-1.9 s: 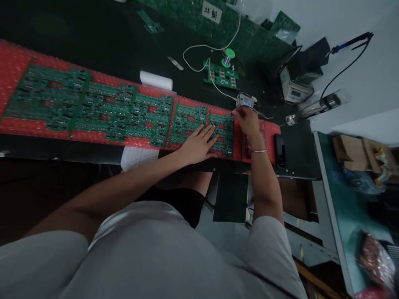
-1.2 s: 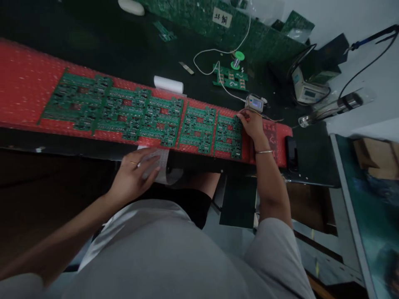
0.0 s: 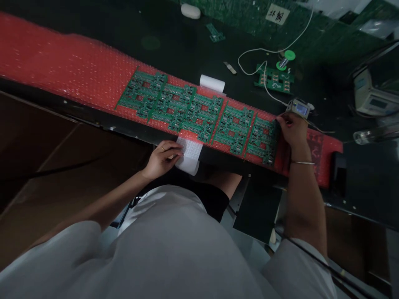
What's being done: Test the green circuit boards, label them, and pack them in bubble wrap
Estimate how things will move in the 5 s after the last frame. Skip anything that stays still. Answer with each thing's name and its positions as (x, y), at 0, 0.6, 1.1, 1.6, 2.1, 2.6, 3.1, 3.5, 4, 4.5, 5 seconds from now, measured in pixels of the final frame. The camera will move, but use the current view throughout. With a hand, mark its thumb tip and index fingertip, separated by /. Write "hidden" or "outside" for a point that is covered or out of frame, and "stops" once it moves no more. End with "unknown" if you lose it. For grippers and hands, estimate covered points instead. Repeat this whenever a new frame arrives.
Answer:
thin test cable with connector: (308, 123) (313, 115) (313, 115) (326, 112) (310, 148) (308, 147) (310, 150) (307, 150) stops
left hand: (180, 153)/(181, 156) (271, 124)/(273, 127) (271, 126)/(268, 127) (268, 135)/(270, 135) (275, 125)/(279, 119) (193, 144)/(197, 140) (185, 155)/(188, 153) (184, 155)/(187, 152) (184, 154)/(185, 153) (183, 154)/(184, 156) (204, 156)/(203, 157)
right hand: (278, 115)/(277, 120) (289, 109)/(287, 117) (290, 108)/(286, 116) (303, 110)/(294, 117) (273, 142)/(272, 146) stops

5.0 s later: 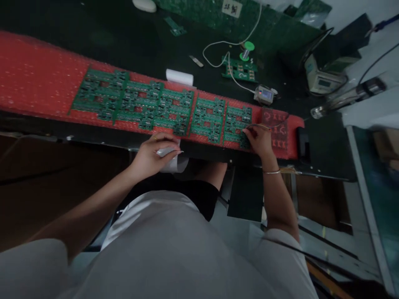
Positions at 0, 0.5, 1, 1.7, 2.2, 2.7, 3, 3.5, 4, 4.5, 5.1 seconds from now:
thin test cable with connector: (272, 127) (272, 126) (273, 126) (270, 117) (257, 107) (253, 105) (253, 106) (253, 106) (255, 106) (262, 109) (263, 106)
left hand: (180, 149)/(180, 151) (239, 142)/(240, 143) (241, 142)/(239, 140) (240, 155)/(244, 143) (211, 163)/(214, 150) (162, 154)/(164, 150) (166, 154)/(167, 153) (163, 152)/(165, 154) (164, 154)/(166, 154) (163, 151)/(164, 152) (230, 115)/(231, 119)
right hand: (244, 129)/(244, 133) (243, 127)/(243, 132) (244, 127)/(243, 131) (249, 125)/(248, 125) (238, 124)/(235, 124) (237, 125)/(237, 124) (237, 125)/(237, 125) (236, 125)/(237, 126) (239, 126)/(238, 126) (243, 125)/(242, 124) (243, 123)/(242, 123)

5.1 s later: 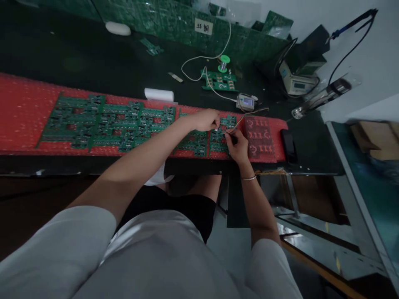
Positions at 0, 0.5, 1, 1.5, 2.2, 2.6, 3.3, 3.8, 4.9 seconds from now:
thin test cable with connector: (244, 115) (245, 115) (249, 118) (229, 104) (219, 107) (218, 105) (219, 107) (229, 113) (225, 115)
left hand: (214, 126)/(216, 130) (215, 126)/(216, 130) (217, 133)/(218, 131) (207, 164)/(211, 146) (141, 179)/(147, 169) (153, 176)/(156, 175) (147, 171)/(152, 172) (194, 121)/(194, 122) unknown
right hand: (226, 134)/(226, 134) (227, 134)/(226, 134) (229, 131)/(229, 131) (204, 106)/(206, 108) (195, 109)/(200, 113) (197, 109)/(200, 111) (197, 109)/(200, 111) (205, 112)/(210, 118) (201, 119)/(207, 124)

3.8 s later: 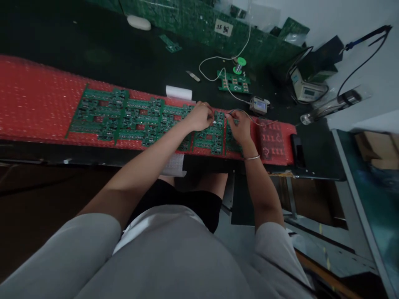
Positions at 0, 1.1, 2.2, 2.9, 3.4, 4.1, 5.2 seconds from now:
thin test cable with connector: (248, 115) (243, 116) (245, 133) (243, 131) (244, 132) (228, 116) (223, 115)
right hand: (226, 113)/(227, 118) (220, 119)/(223, 123) (214, 135)/(216, 138) (214, 134)/(218, 139) (214, 133)/(217, 139) (208, 130)/(206, 130) (206, 131)/(206, 130)

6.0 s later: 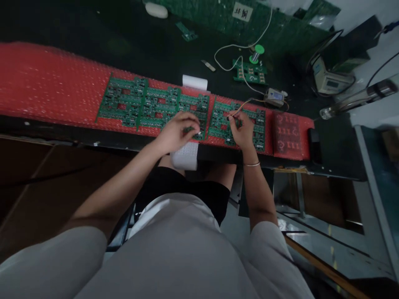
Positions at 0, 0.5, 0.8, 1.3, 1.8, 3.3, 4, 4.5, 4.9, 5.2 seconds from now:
thin test cable with connector: (251, 100) (247, 103) (247, 103) (249, 104) (244, 90) (234, 98) stops
left hand: (199, 131)/(199, 134) (215, 111)/(218, 116) (216, 111)/(218, 116) (216, 115)/(218, 114) (224, 133)/(217, 119) (180, 168)/(181, 151) (171, 158)/(173, 156) (169, 158)/(170, 160) (170, 157)/(171, 158) (166, 148)/(167, 150)
right hand: (229, 117)/(227, 117) (228, 118)/(227, 119) (228, 119)/(227, 119) (229, 117)/(228, 119) (221, 90)/(222, 90) (196, 93)/(201, 96) (196, 92)/(201, 96) (196, 92)/(200, 96) (195, 92)/(200, 95) (198, 89)/(202, 94)

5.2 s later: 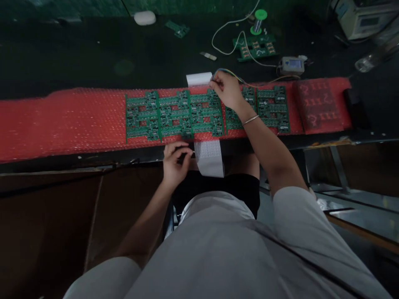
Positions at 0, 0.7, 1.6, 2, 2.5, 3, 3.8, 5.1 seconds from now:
thin test cable with connector: (244, 82) (242, 88) (243, 101) (243, 102) (245, 103) (246, 103) (244, 104) (214, 87)
left hand: (191, 150)/(192, 151) (208, 99)/(209, 100) (205, 107)/(211, 99) (187, 137)/(194, 130) (197, 156)/(199, 156) (198, 149)/(200, 150) (214, 131)/(214, 128) (198, 157)/(200, 150)
right hand: (206, 81)/(210, 86) (211, 77)/(215, 86) (209, 113)/(212, 117) (208, 116)/(211, 118) (209, 115)/(213, 118) (209, 115)/(212, 119) (208, 114)/(211, 118) (199, 112)/(196, 115)

